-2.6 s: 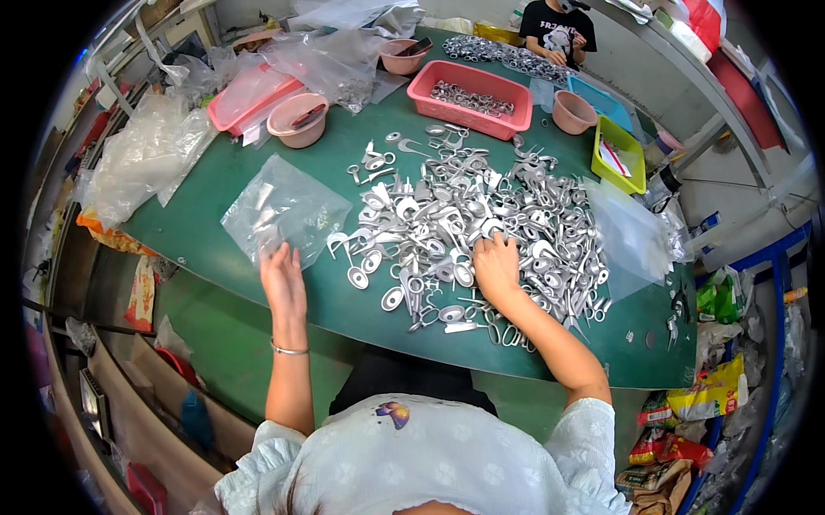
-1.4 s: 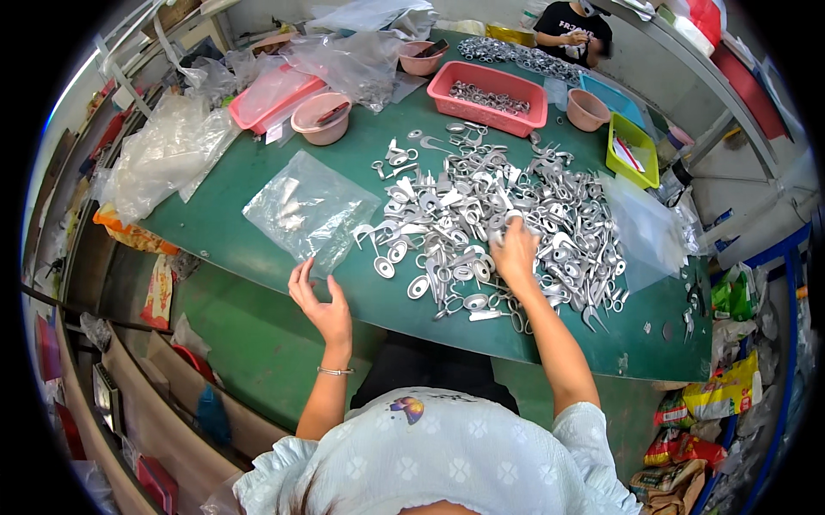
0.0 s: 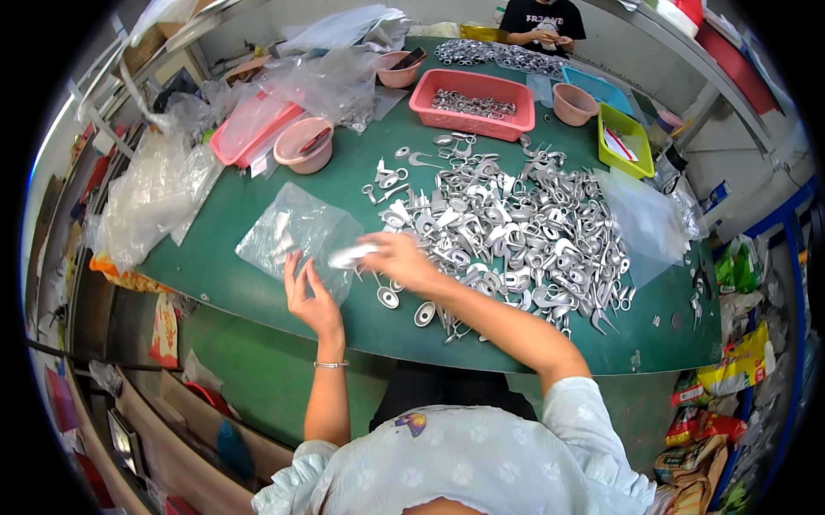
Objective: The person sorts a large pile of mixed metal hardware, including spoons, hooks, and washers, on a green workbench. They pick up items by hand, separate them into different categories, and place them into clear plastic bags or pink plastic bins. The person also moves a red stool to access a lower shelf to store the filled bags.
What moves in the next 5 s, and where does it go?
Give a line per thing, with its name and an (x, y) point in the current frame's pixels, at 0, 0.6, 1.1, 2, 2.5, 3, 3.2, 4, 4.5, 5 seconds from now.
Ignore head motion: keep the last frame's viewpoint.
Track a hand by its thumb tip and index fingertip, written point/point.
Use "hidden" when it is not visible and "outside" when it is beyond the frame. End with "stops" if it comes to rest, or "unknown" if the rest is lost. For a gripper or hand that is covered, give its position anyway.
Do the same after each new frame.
left hand: (311, 268)/(313, 259) (304, 281)/(302, 269) (412, 284)/(422, 270) (480, 244)/(487, 232) (449, 251)/(460, 229) (431, 242)/(442, 221) (431, 251)/(440, 229) (315, 269)/(295, 259) (295, 277)/(292, 273) (283, 249)/(276, 240)
right hand: (368, 263)/(361, 243) (552, 244)/(562, 225) (541, 300)/(558, 273) (573, 316)/(575, 297) (528, 269)/(535, 265) (524, 261)/(530, 252) (552, 249)/(556, 239) (523, 243)/(523, 225) (553, 236)/(560, 226) (457, 265)/(424, 235)

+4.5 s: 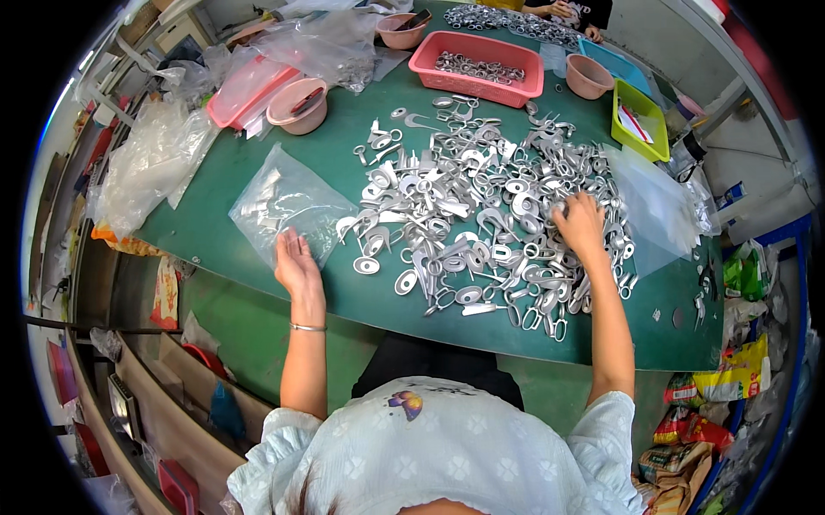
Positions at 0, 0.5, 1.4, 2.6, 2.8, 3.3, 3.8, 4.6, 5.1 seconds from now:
elongated silver metal part: hidden hidden hidden (502, 161) (508, 177) (496, 203) (470, 222) (298, 236) hidden
left hand: (282, 237)/(281, 233) (267, 208)/(262, 199) (448, 256)/(443, 230) (432, 246)/(423, 220) (428, 248)/(423, 223) (454, 252)/(452, 228) (459, 239)/(473, 233) (311, 235)/(315, 231) (324, 247)/(310, 230)
right hand: (555, 211)/(563, 201) (448, 232)/(414, 198) (471, 194)/(469, 182) (488, 168)/(498, 165) (504, 166)/(504, 167) (499, 195)/(493, 193) (490, 220)/(484, 218) (526, 217)/(532, 205) (506, 158)/(518, 137)

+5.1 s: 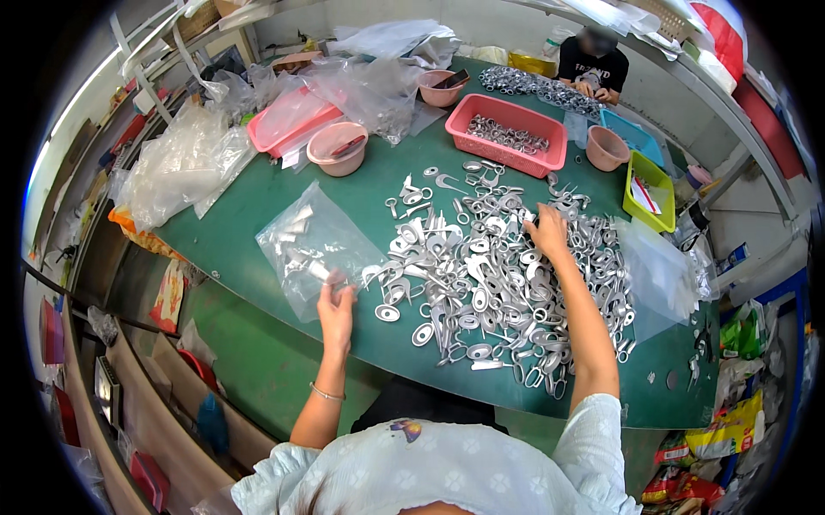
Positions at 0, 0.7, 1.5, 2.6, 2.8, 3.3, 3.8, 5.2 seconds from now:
round metal disc: hidden hidden hidden hidden (587, 228) (594, 219) (461, 304) hidden
left hand: (348, 289)/(336, 270) (406, 330)/(405, 309) (400, 330)/(401, 315) (398, 328)/(401, 316) (399, 329)/(401, 316) (398, 328)/(401, 317) (413, 335)/(409, 310) unknown
right hand: (524, 225)/(536, 207) (537, 232)/(550, 216) (580, 290)/(579, 283) (580, 227)/(590, 235) (579, 226)/(584, 226) (606, 215)/(600, 214) (471, 291)/(464, 285) (398, 380)/(392, 379)

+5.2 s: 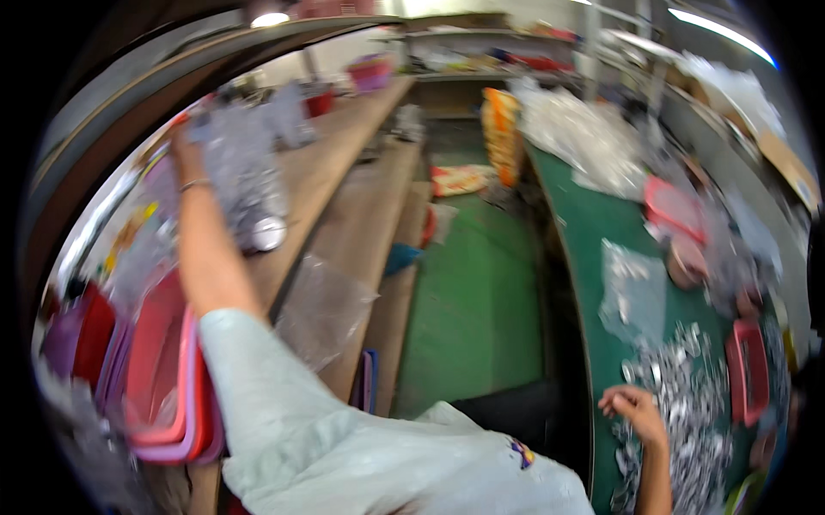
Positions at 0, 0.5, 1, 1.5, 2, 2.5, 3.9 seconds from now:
left hand: (185, 144)/(181, 120) (404, 68)/(413, 56) (604, 454)/(645, 448) (613, 444)/(638, 446) (617, 446)/(639, 445) unknown
right hand: (611, 397)/(603, 395) (688, 468)/(687, 462) (618, 512)/(652, 503) (634, 514)/(643, 513) (625, 498)/(645, 487) outside/(659, 512) outside

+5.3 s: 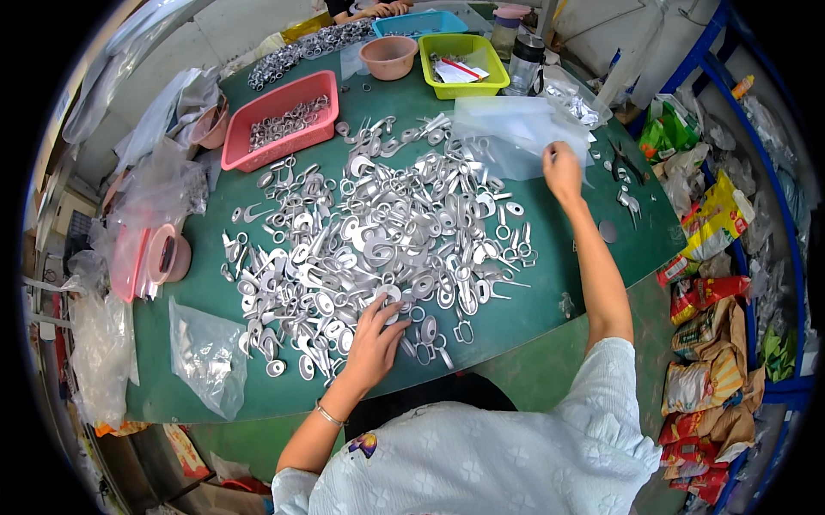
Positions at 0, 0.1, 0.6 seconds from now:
left hand: (400, 333)/(407, 321) (395, 330)/(404, 316) (390, 215)/(376, 174)
right hand: (547, 152)/(550, 154) (574, 137)/(576, 140) (499, 188)/(483, 149)

